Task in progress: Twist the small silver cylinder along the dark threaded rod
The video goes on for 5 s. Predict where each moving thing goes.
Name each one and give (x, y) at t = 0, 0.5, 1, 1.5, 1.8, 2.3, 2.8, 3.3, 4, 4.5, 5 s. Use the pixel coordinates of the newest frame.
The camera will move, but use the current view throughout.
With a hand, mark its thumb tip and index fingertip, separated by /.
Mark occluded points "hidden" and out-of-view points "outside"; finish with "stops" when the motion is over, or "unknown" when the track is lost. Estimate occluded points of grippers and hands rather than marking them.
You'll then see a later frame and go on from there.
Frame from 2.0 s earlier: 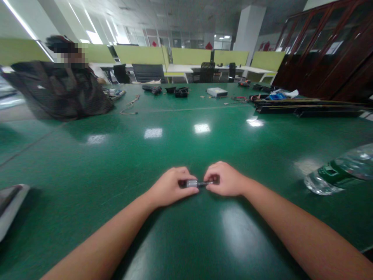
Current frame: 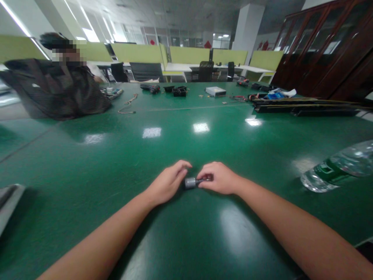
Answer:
left hand: (187, 170)/(192, 169) (196, 185)/(194, 182) (196, 184)/(193, 182) (196, 185)/(193, 182) (196, 185)/(193, 182) (196, 184)/(193, 183) (196, 184)/(193, 182) (194, 187)/(188, 180) (195, 187)/(190, 181) stops
right hand: (200, 186)/(198, 182) (199, 188)/(198, 184) (200, 186)/(198, 184) (203, 186)/(200, 183) (204, 186)/(202, 183) (210, 183)/(208, 182) (213, 183)/(211, 181) (202, 186)/(198, 182) (201, 187)/(198, 184) (204, 185)/(201, 183) (208, 184)/(205, 182)

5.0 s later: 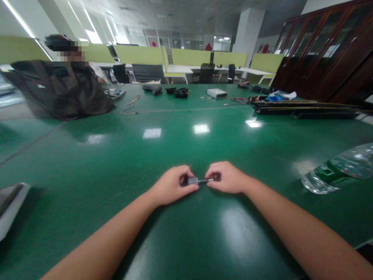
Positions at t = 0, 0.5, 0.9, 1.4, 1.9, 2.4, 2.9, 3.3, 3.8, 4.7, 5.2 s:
left hand: (198, 187)/(192, 182) (198, 187)/(192, 182) (197, 186)/(192, 181) (194, 175)/(193, 181) (198, 187)/(193, 184) stops
right hand: (209, 185)/(206, 182) (214, 181)/(211, 180) (212, 183)/(209, 181) (203, 187)/(201, 182) (203, 187)/(201, 184) (202, 187)/(200, 185) (204, 187)/(202, 184) (207, 187)/(205, 185) (212, 185)/(210, 183) (204, 186)/(199, 182) (205, 186)/(201, 184)

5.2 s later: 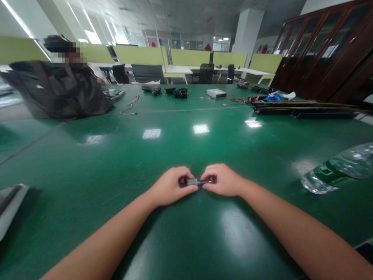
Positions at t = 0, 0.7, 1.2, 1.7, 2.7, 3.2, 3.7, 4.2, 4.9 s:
left hand: (197, 188)/(193, 184) (197, 187)/(184, 184) (197, 187)/(184, 184) (197, 186)/(184, 184) (195, 188)/(193, 182) stops
right hand: (205, 187)/(201, 184) (209, 186)/(205, 184) (214, 184)/(211, 182) (218, 183)/(214, 181) (201, 186)/(199, 184) (202, 186)/(199, 183) (203, 185)/(200, 183) (202, 185)/(200, 183) (206, 185)/(203, 183)

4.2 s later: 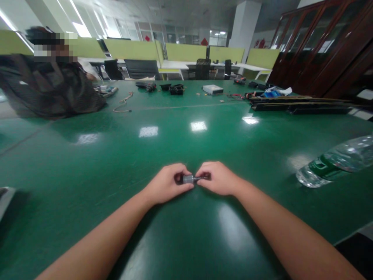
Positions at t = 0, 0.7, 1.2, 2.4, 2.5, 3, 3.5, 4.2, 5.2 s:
right hand: (200, 184)/(197, 182) (204, 184)/(201, 182) (206, 183)/(203, 181) (200, 184)/(197, 181) (199, 185)/(197, 181) (201, 184)/(197, 182) (204, 184)/(201, 182) (212, 183)/(209, 180) (200, 185)/(196, 182)

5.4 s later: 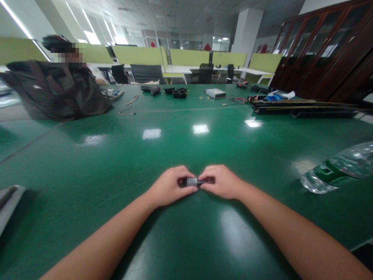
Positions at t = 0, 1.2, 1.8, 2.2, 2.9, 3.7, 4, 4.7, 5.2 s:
right hand: (202, 187)/(198, 184) (207, 186)/(202, 185) (213, 184)/(209, 182) (221, 181)/(216, 178) (203, 185)/(200, 182) (202, 186)/(199, 184) (203, 186)/(200, 184) (209, 186)/(206, 184) (219, 183)/(215, 180)

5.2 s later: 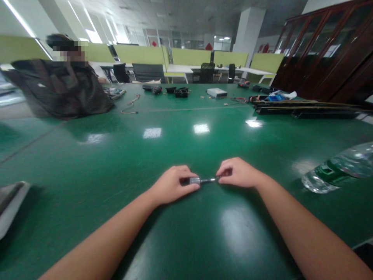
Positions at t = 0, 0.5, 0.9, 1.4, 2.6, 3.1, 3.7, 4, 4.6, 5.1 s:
right hand: (220, 182)/(217, 179) (207, 187)/(200, 180) (207, 187)/(202, 183) (205, 187)/(202, 184) (214, 185)/(210, 184) (219, 183)/(214, 181) (213, 183)/(209, 181) (203, 185)/(201, 183) stops

